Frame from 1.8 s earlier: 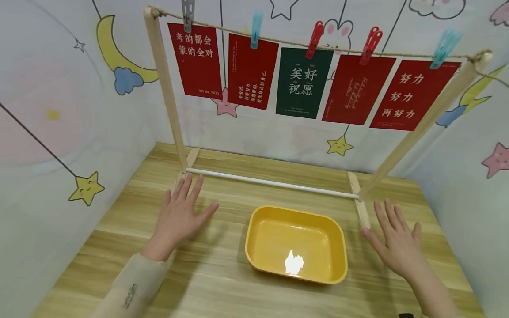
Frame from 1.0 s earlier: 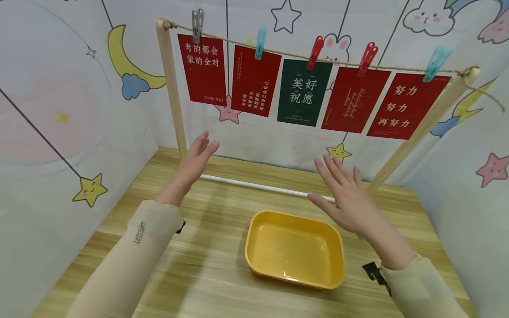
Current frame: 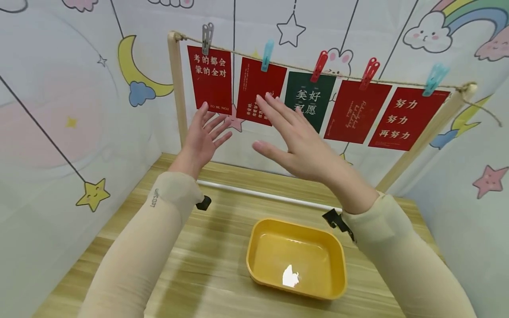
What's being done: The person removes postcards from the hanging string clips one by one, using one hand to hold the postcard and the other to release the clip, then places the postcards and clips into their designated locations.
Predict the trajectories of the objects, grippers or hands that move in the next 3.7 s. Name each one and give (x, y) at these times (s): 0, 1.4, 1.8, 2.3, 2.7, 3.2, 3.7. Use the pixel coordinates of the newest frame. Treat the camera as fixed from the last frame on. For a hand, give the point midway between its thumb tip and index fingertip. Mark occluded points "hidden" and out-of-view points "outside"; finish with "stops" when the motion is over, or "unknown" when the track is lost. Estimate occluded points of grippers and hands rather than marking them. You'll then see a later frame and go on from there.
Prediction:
red postcard with two lines of large white characters: (212, 80) (212, 80) (212, 80) (210, 83) (210, 85) (211, 84) (203, 88)
gray clothespin: (207, 39) (207, 39) (208, 40) (207, 42) (207, 45) (209, 41) (211, 20)
left hand: (209, 107) (213, 107) (211, 108) (209, 110) (209, 111) (209, 110) (198, 114)
right hand: (251, 124) (194, 22) (204, 26) (203, 30) (203, 36) (204, 33) (206, 14)

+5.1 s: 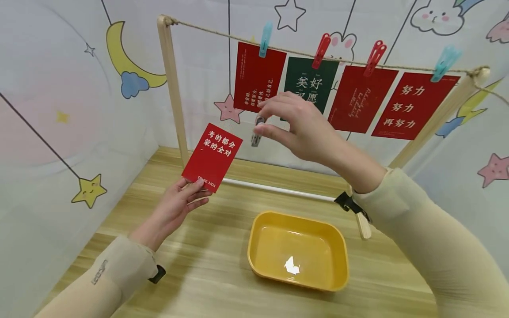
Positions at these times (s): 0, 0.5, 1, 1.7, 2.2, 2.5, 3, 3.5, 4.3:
red postcard with two lines of large white characters: (212, 158) (215, 187) (216, 201) (220, 210) (218, 211) (215, 210) (209, 213) (209, 216) (211, 219)
gray clothespin: (258, 133) (282, 166) (297, 188) (289, 230) (279, 245) (277, 246) (276, 249) (271, 246) (265, 245)
left hand: (201, 178) (201, 204) (200, 215) (202, 223) (200, 225) (198, 224) (195, 224) (194, 227) (195, 236)
right hand: (254, 129) (278, 163) (293, 185) (284, 225) (273, 240) (270, 241) (269, 243) (267, 237) (268, 237)

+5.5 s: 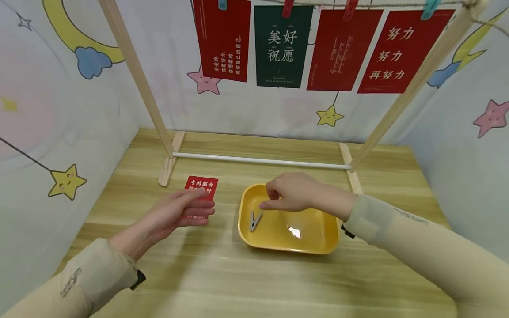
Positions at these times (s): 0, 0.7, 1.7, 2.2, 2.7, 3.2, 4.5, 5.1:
light blue clothespin: (223, 4) (223, 4) (223, 4) (223, 4) (223, 4) (223, 4) (223, 4) outside
left hand: (205, 193) (221, 154) (222, 121) (220, 107) (221, 91) (222, 84) (220, 80) (216, 80)
right hand: (264, 204) (261, 178) (238, 127) (234, 101) (230, 58) (224, 19) outside outside

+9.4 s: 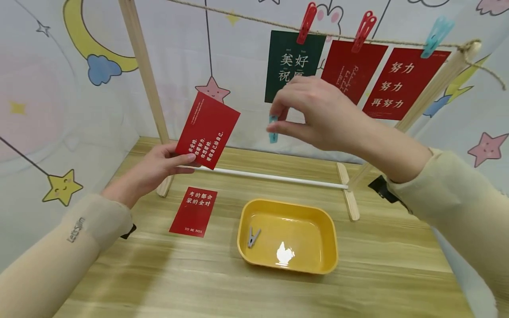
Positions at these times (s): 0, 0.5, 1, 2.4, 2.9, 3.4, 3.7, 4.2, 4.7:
red postcard with small sideways white text: (207, 131) (205, 152) (201, 171) (195, 205) (194, 205) (195, 208) stops
light blue clothespin: (274, 129) (283, 160) (283, 183) (282, 219) (279, 226) (279, 233) (281, 235) (281, 236) (275, 237)
left hand: (194, 153) (189, 173) (189, 190) (185, 216) (183, 218) (180, 222) (176, 221) (170, 220) (169, 217)
right hand: (268, 126) (277, 159) (276, 181) (275, 212) (273, 218) (272, 225) stops

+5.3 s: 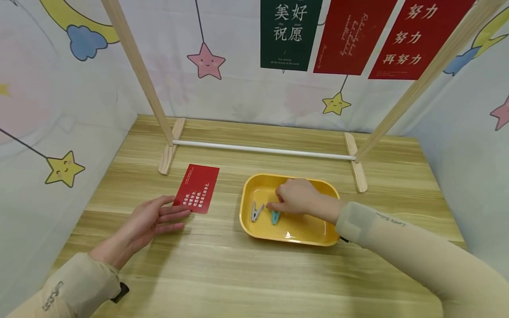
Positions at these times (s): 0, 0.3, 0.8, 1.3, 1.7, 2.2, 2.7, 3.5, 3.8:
left hand: (174, 196) (175, 196) (176, 196) (174, 191) (187, 170) (215, 138) (237, 105) (254, 73) (261, 67)
right hand: (272, 205) (273, 204) (271, 206) (274, 201) (279, 186) (280, 160) (283, 127) outside outside

